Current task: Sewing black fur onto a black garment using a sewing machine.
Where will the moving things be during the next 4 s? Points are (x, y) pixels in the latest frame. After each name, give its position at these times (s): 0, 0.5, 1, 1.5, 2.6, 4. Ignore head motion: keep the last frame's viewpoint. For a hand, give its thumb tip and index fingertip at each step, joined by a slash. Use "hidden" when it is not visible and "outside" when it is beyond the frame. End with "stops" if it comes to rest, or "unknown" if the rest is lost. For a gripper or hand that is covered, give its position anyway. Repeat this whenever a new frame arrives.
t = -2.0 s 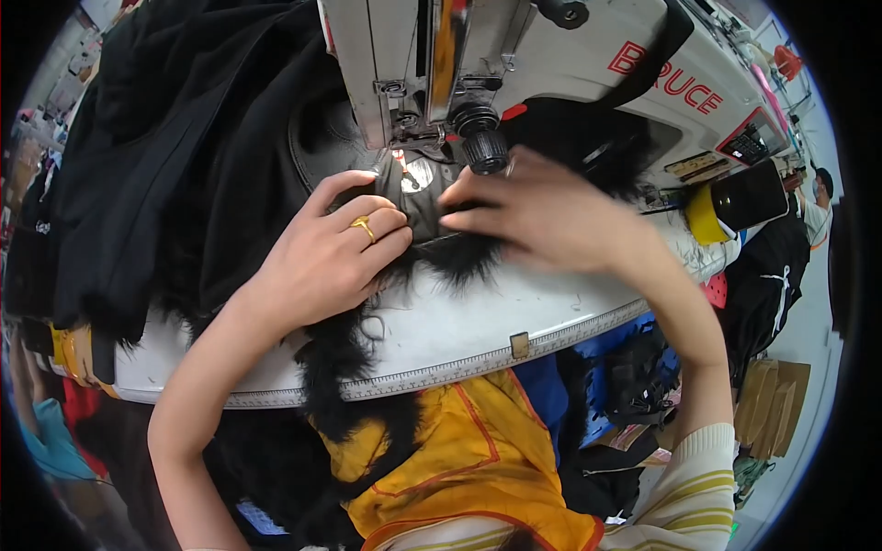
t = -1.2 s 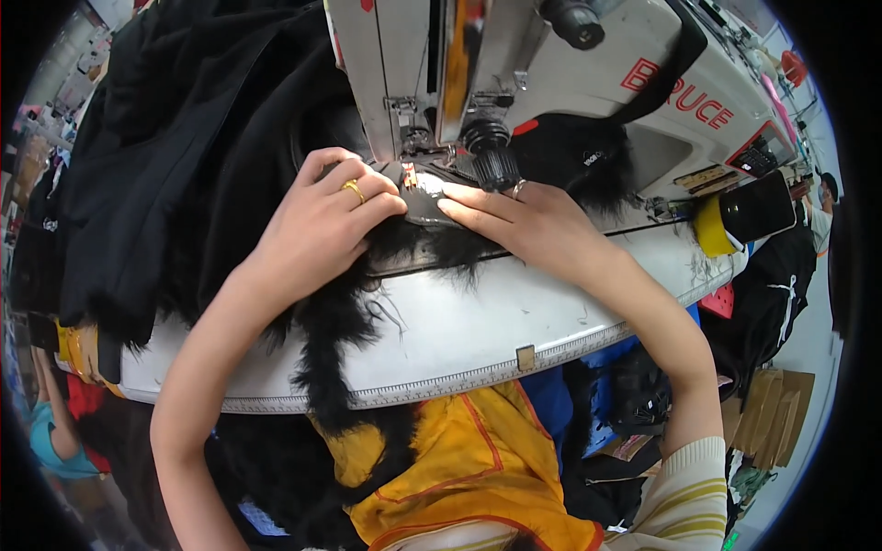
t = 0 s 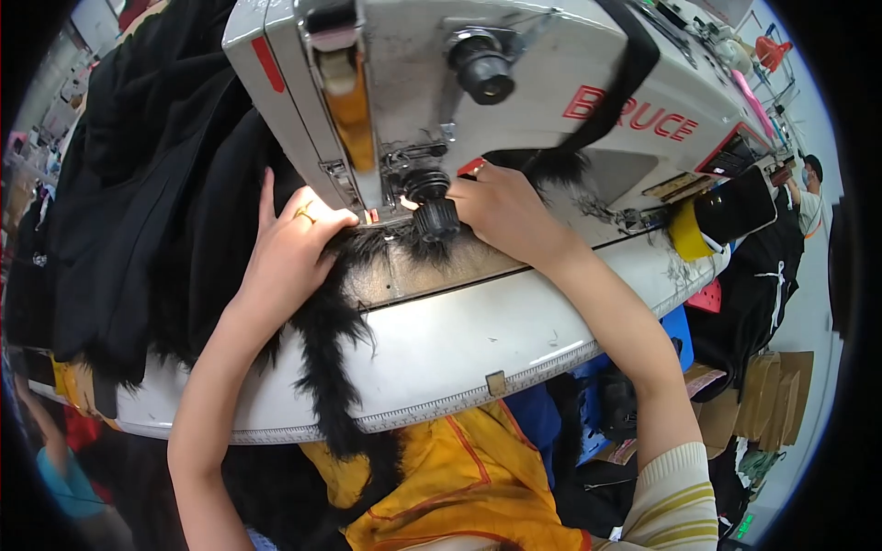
black garment: (227, 172) (246, 206) (247, 168) (245, 157) (239, 185) (235, 166)
black fur strip: (325, 344) (313, 396) (266, 365) (275, 351) (280, 406) (264, 378)
left hand: (331, 251)/(349, 225) (350, 273)/(363, 256) (325, 264)/(357, 243) (333, 244)/(355, 222) (345, 267)/(371, 236) (297, 236)/(330, 207)
right hand: (453, 211)/(422, 203) (452, 290)/(422, 269) (467, 250)/(436, 225) (464, 210)/(457, 206) (457, 272)/(423, 243) (482, 192)/(454, 179)

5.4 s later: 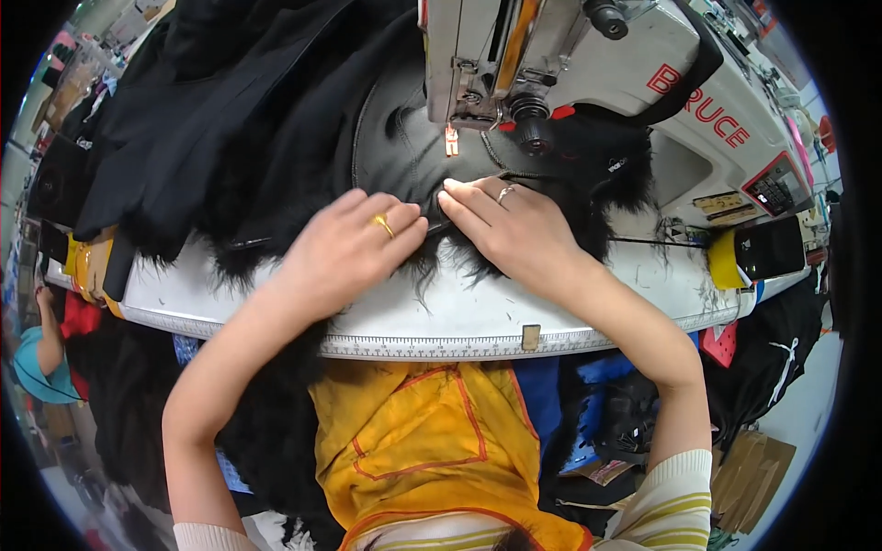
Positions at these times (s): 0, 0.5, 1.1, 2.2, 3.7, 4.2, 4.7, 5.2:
black garment: (338, 131) (325, 86) (337, 90) (344, 128) (348, 106) (347, 85) (343, 89) (351, 122)
black fur strip: (292, 361) (318, 287) (319, 284) (311, 310) (316, 297) (343, 273) (335, 301) (307, 321)
left hand: (382, 251)/(414, 226) (402, 172)/(430, 167) (406, 177)/(440, 156) (379, 228)/(405, 210) (372, 211)/(398, 206) (413, 169)/(437, 155) (407, 184)/(423, 160) (401, 214)/(418, 196)
right hand: (481, 225)/(453, 196) (541, 174)/(539, 173) (533, 166)/(544, 166) (524, 196)/(494, 173) (526, 192)/(483, 165) (566, 157)/(552, 142) (561, 157)/(550, 144) (558, 192)/(532, 168)

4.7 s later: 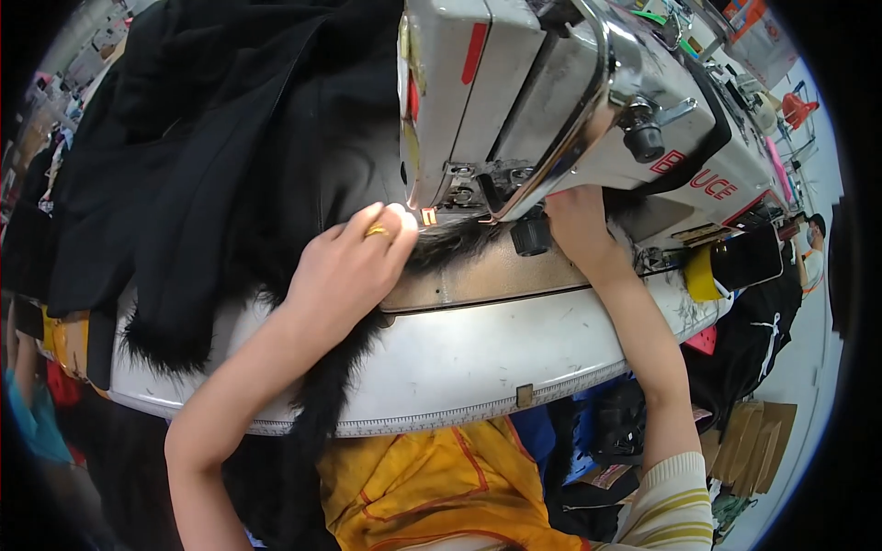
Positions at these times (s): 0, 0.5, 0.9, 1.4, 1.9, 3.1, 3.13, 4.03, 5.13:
black garment: (303, 152) (316, 193) (322, 194) (308, 150) (293, 157) (299, 151) (297, 153) (307, 185) (294, 146)
black fur strip: (325, 379) (303, 404) (305, 398) (321, 363) (300, 378) (311, 364) (311, 366) (288, 401) (294, 396)
left hand: (383, 255)/(398, 229) (381, 290)/(397, 271) (346, 298)/(362, 291) (393, 238)/(410, 228) (360, 264)/(385, 244) (387, 248)/(418, 226) (385, 250)/(417, 225) (342, 325)/(380, 307) (369, 268)/(389, 248)
right hand: (535, 200)/(523, 188) (536, 242)/(509, 222) (513, 233)/(485, 217) (557, 203)/(533, 191) (554, 205)/(527, 186) (552, 187)/(532, 172) (551, 188)/(532, 174) (500, 232)/(484, 223) (522, 183)/(513, 169)

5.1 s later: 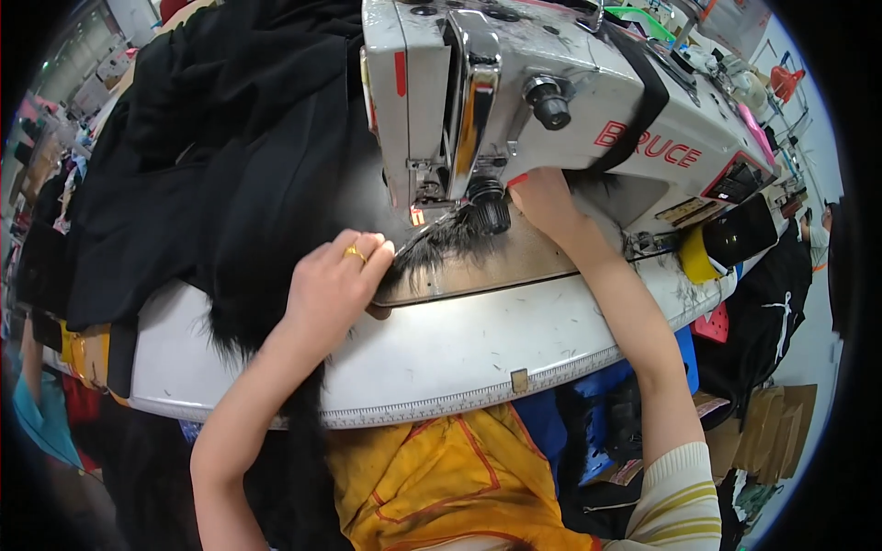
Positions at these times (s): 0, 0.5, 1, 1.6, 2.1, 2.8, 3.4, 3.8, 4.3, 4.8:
black garment: (296, 165) (301, 199) (297, 173) (302, 198) (307, 169) (312, 177) (313, 174) (318, 170) (311, 169) (316, 185)
black fur strip: (303, 393) (302, 397) (313, 365) (299, 395) (248, 344) (276, 393) (285, 375) (287, 360) (286, 357) (300, 380)
left hand: (367, 270)/(384, 250) (351, 293)/(382, 275) (382, 261)/(397, 244) (362, 318)/(377, 277) (341, 209)/(359, 175) (403, 269)/(405, 250) (381, 284)/(395, 252) (392, 264)/(397, 244) (384, 258)/(387, 242) (396, 278)/(392, 256)
right hand: (509, 186)/(499, 173) (474, 241)/(433, 233) (499, 208)/(496, 188) (503, 199)/(499, 195) (520, 306)/(498, 260) (485, 279)/(437, 244) (510, 228)/(498, 223) (519, 216)/(517, 216) (520, 217)/(504, 207) (505, 248)/(456, 231)

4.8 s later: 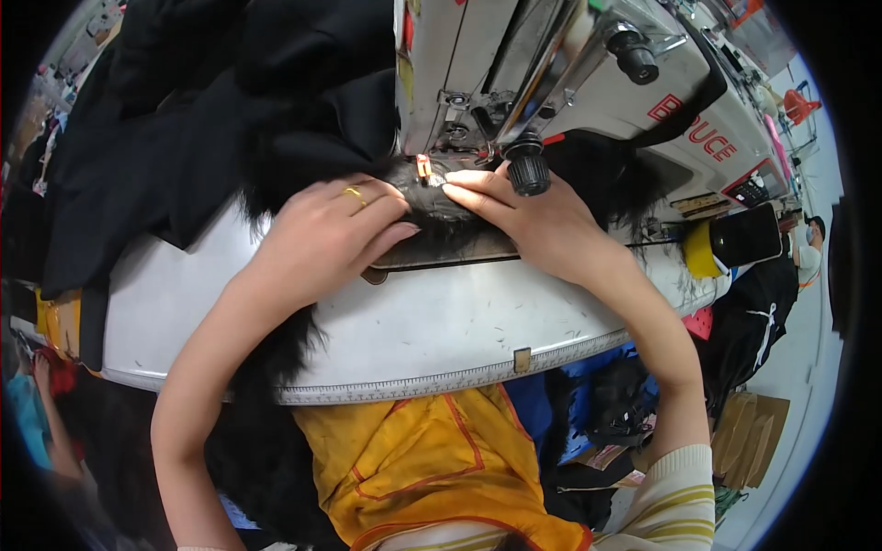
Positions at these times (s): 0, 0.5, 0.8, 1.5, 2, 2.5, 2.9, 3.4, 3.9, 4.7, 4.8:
black garment: (310, 131) (316, 139) (331, 163) (310, 112) (302, 100) (302, 113) (308, 115) (306, 112) (313, 98) (304, 114) (307, 112)
black fur strip: (283, 351) (343, 367) (342, 389) (341, 326) (339, 314) (311, 333) (300, 346) (307, 345) (308, 324) (303, 348) (302, 345)
left hand: (395, 239)/(392, 214) (417, 271)/(425, 228) (377, 307)/(401, 262) (390, 227)/(418, 190) (378, 222)/(406, 190) (368, 241)/(403, 224) (352, 260)/(398, 229) (354, 258)/(380, 231) (369, 218)/(381, 206) (366, 248)/(400, 225) (371, 246)/(404, 223)
right hand: (514, 215)/(463, 192) (498, 217)/(470, 206) (511, 198)/(505, 193) (540, 157)/(534, 148) (523, 162)/(515, 158) (495, 232)/(457, 200) (489, 246)/(442, 219) (492, 210)/(457, 196) (519, 193)/(521, 198) (508, 202)/(488, 193) (513, 199)/(493, 189)

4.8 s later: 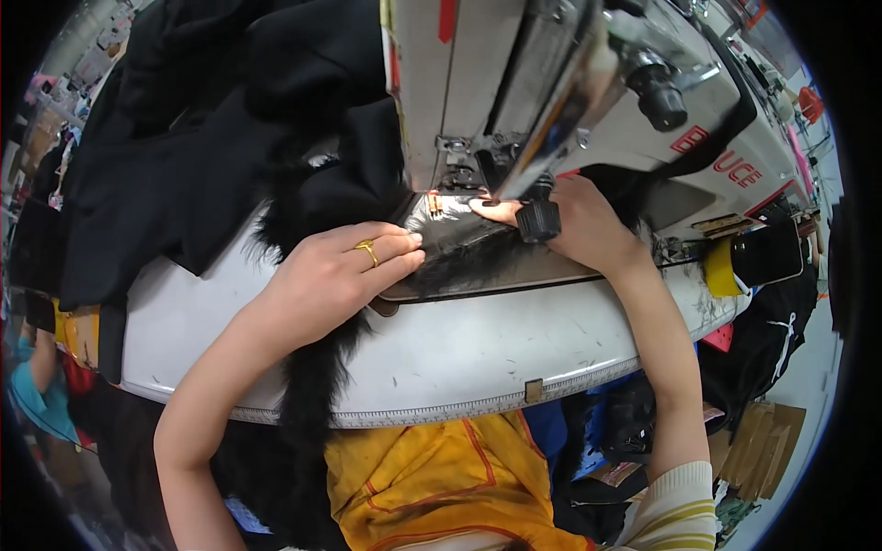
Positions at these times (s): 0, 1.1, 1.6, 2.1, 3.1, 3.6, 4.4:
black garment: (314, 138) (303, 130) (293, 129) (288, 119) (302, 119) (282, 120) (286, 126)
black fur strip: (314, 372) (316, 337) (300, 366) (304, 344) (319, 349) (307, 355) (304, 351)
left hand: (383, 275)/(415, 252) (387, 219)/(413, 209) (395, 243)/(417, 232) (378, 244)/(397, 235) (393, 224)/(413, 214) (383, 234)/(409, 220) (380, 241)/(398, 229)
right hand: (529, 223)/(508, 214) (522, 216)/(511, 198) (495, 277)/(470, 243) (515, 279)/(471, 241) (531, 242)/(508, 222) (537, 280)/(525, 247) (516, 281)/(486, 245)

